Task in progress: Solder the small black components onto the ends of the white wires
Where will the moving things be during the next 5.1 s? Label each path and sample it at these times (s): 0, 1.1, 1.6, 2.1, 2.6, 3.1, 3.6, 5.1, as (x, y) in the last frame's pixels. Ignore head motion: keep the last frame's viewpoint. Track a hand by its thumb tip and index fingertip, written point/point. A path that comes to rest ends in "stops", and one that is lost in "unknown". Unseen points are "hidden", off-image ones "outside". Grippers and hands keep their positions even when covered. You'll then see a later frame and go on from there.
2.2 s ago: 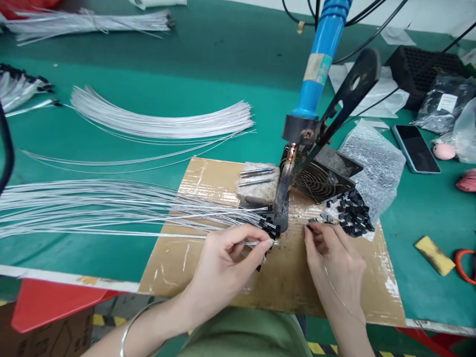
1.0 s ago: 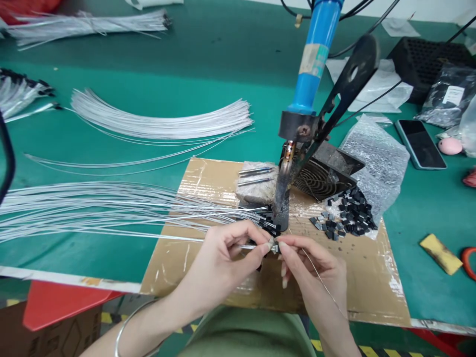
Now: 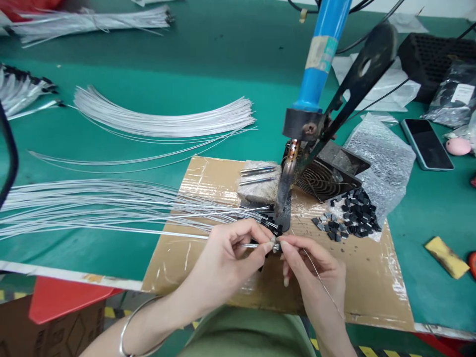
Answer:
pair of white wires: (143, 231) (146, 218) (146, 215) (146, 215) (143, 216) (143, 215) (141, 215) (135, 216)
small black component: (277, 246) (276, 224) (274, 219) stops
thin silver solder wire: (321, 282) (314, 266) (314, 262) (315, 261) (315, 262) (314, 264) stops
left hand: (275, 244)/(272, 256) (271, 222)/(271, 232) (270, 217)/(268, 227) (270, 216)/(269, 224) (268, 217)/(268, 225) stops
right hand: (286, 239)/(277, 242) (297, 240)/(300, 260) (296, 232)/(299, 254) (295, 232)/(296, 252) (295, 233)/(297, 252) (294, 235)/(295, 252) (293, 234)/(294, 251) (292, 231)/(293, 249)

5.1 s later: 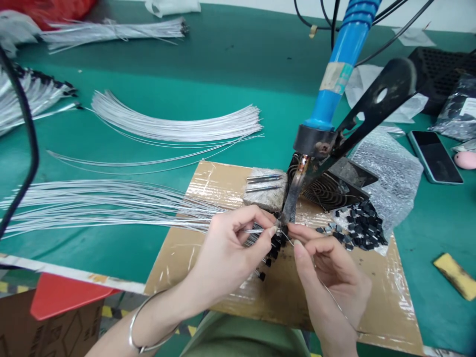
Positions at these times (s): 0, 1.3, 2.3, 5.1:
pair of white wires: (149, 163) (149, 163) (149, 163) (93, 182)
thin silver solder wire: (320, 281) (314, 292) (315, 292) hidden
left hand: (274, 229)/(276, 237) (274, 229)/(276, 241) (273, 230)/(276, 242) (209, 195)/(201, 209)
right hand: (297, 242)/(298, 261) (291, 248)/(291, 261) (291, 247)/(292, 261) (343, 262)/(337, 263)

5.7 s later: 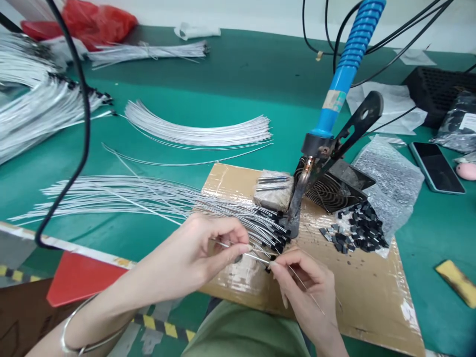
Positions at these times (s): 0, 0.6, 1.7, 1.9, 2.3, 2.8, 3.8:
pair of white wires: (173, 212) (180, 211) (188, 207) (188, 206) (190, 204) (188, 204) (186, 206)
thin silver solder wire: (311, 296) (314, 291) (319, 291) (322, 276) (325, 285) (322, 281) (325, 278)
left hand: (249, 242)/(239, 260) (266, 254)/(270, 265) (289, 251)/(280, 262) (288, 250)/(279, 260) (286, 249)/(280, 264) (280, 246)/(276, 261) (276, 244)/(278, 258)
right hand: (271, 262)/(271, 277) (285, 261)/(283, 277) (296, 256)/(289, 270) (333, 258)/(295, 256) (298, 251)/(285, 251) (292, 252)/(283, 253) (293, 248)/(284, 252)

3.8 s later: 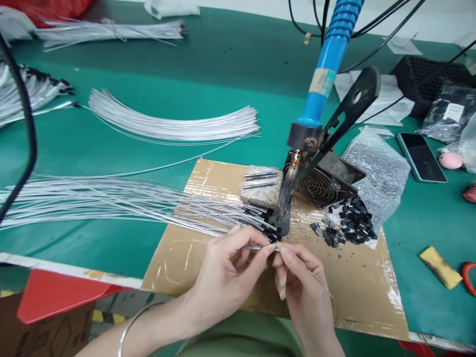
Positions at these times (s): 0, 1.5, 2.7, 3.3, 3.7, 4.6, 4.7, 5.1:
pair of white wires: (152, 212) (151, 215) (152, 218) (150, 224) (153, 224) (160, 217) stops
small black component: hidden hidden hidden hidden (313, 229) (279, 247) stops
thin silver solder wire: (315, 278) (317, 273) (317, 276) (329, 265) (335, 286) (324, 282) (323, 281) (320, 284)
left hand: (265, 244)/(268, 258) (265, 245)/(269, 261) (267, 244)/(270, 260) (265, 240)/(267, 250) (265, 240)/(268, 248) (275, 244)/(273, 256) stops
right hand: (283, 248)/(273, 252) (280, 251)/(275, 257) (283, 249)/(275, 252) (331, 241)/(300, 238) (313, 226)/(311, 228) (286, 239)/(281, 245) (285, 239)/(280, 246) (296, 241)/(280, 242)

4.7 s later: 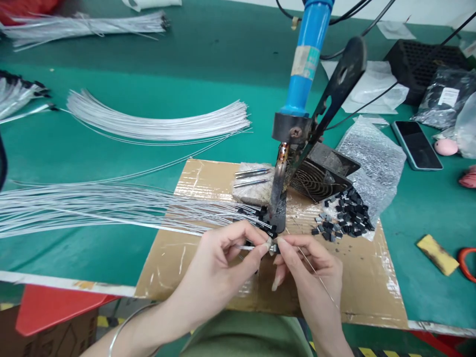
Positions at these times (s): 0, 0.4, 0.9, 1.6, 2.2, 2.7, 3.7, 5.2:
pair of white wires: (141, 223) (140, 222) (139, 215) (139, 208) (138, 207) (136, 207) (134, 207) (131, 208)
small black component: (273, 246) (274, 245) (270, 233) (268, 221) (268, 218) (268, 219) stops
thin silver solder wire: (320, 279) (317, 282) (308, 264) (306, 268) (309, 268) (309, 268) (306, 269) (305, 269)
left hand: (269, 244)/(268, 257) (268, 241)/(267, 253) (263, 231)/(263, 241) (261, 220)/(261, 228) (262, 217)/(263, 225) (262, 216)/(264, 226) (260, 219)/(264, 228) (258, 221)/(263, 231)
right hand: (279, 238)/(275, 244) (291, 239)/(275, 240) (307, 245)/(300, 268) (286, 240)/(290, 258) (287, 237)/(289, 256) (285, 237)/(290, 255) (284, 239)/(285, 254) (283, 235)/(283, 252)

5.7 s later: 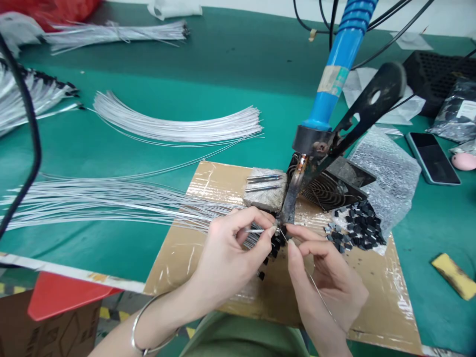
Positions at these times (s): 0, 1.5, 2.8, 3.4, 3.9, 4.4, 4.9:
pair of white wires: (152, 208) (151, 208) (153, 212) (154, 212) (150, 213) (136, 207) hidden
left hand: (270, 227)/(276, 238) (266, 228)/(274, 240) (273, 226)/(273, 233) (271, 224)/(273, 232) (272, 226)/(274, 232) (259, 232)/(264, 242) (223, 154)/(215, 152)

